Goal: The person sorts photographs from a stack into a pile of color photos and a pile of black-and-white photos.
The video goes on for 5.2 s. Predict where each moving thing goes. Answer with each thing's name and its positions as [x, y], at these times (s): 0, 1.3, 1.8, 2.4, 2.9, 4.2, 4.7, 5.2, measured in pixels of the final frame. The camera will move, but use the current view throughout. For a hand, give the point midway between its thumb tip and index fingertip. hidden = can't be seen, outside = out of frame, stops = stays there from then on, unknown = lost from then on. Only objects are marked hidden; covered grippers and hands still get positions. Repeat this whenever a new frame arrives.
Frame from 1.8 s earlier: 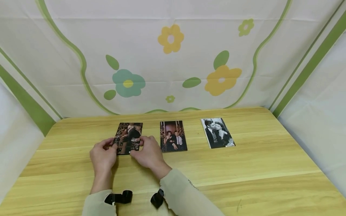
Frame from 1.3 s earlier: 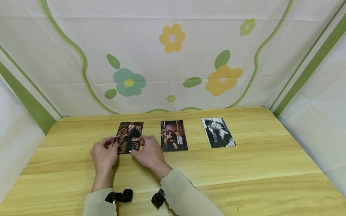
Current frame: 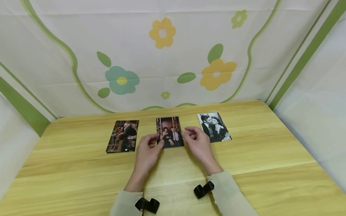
color photo of a seated couple: [170, 132] [169, 132] [169, 132] [169, 132] [167, 128] [164, 126] [141, 129] [122, 134]
left hand: [160, 138] [160, 139] [160, 139] [160, 138] [155, 135] [150, 132] [124, 134] [105, 140]
right hand: [183, 131] [178, 136] [179, 137] [179, 136] [178, 133] [176, 131] [151, 136] [131, 141]

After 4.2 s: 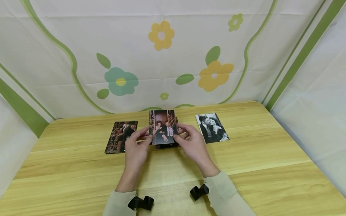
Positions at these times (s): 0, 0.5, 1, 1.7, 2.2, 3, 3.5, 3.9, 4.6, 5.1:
color photo of a seated couple: [163, 127] [140, 130] [121, 135] stops
purple floral color photo: [168, 146] [168, 146] [168, 146] [168, 146] [168, 146] [168, 146] [168, 146] [168, 146] [168, 131] [168, 131]
left hand: [149, 133] [123, 134] [104, 141] [107, 143] [107, 143] [142, 133] [156, 139] stops
right hand: [175, 131] [150, 136] [130, 141] [128, 144] [130, 143] [178, 129] [184, 132] [182, 134] [178, 136] [178, 136]

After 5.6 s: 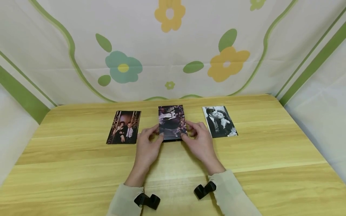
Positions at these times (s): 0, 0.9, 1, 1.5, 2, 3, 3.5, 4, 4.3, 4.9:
purple floral color photo: [172, 122] [158, 121] [148, 122] [122, 126] stops
left hand: [160, 130] [144, 127] [133, 127] [108, 132] [108, 133] [120, 124] [160, 131] [162, 133] stops
right hand: [182, 128] [170, 128] [159, 129] [133, 133] [133, 134] [143, 128] [186, 126] [187, 129] [184, 129] [183, 129]

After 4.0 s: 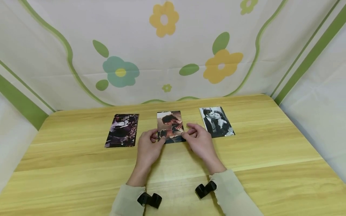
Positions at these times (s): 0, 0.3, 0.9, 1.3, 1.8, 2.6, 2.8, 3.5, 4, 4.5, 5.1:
warm-toned close-up couple photo: [171, 127] [171, 127] [171, 126] [170, 126] [170, 126] [171, 125] [171, 125] [163, 124] [130, 124] [121, 127] [122, 130]
left hand: [161, 135] [161, 135] [161, 134] [161, 135] [160, 133] [158, 134] [159, 134] [150, 130] [115, 129] [105, 134] [106, 136]
right hand: [184, 130] [182, 130] [180, 130] [180, 131] [180, 131] [182, 130] [182, 129] [176, 128] [141, 129] [132, 134] [131, 137]

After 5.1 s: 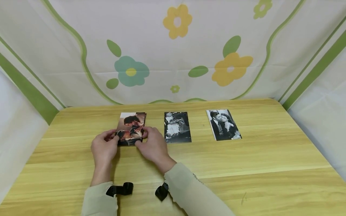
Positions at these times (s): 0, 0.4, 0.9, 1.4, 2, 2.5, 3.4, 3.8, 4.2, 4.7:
left hand: [115, 134] [112, 131] [141, 127] [169, 133] [170, 134] [169, 134] [166, 133] [167, 134] [167, 135] [164, 130]
right hand: [139, 136] [137, 135] [156, 130] [192, 127] [188, 129] [188, 129] [187, 130] [188, 129] [188, 129] [188, 125]

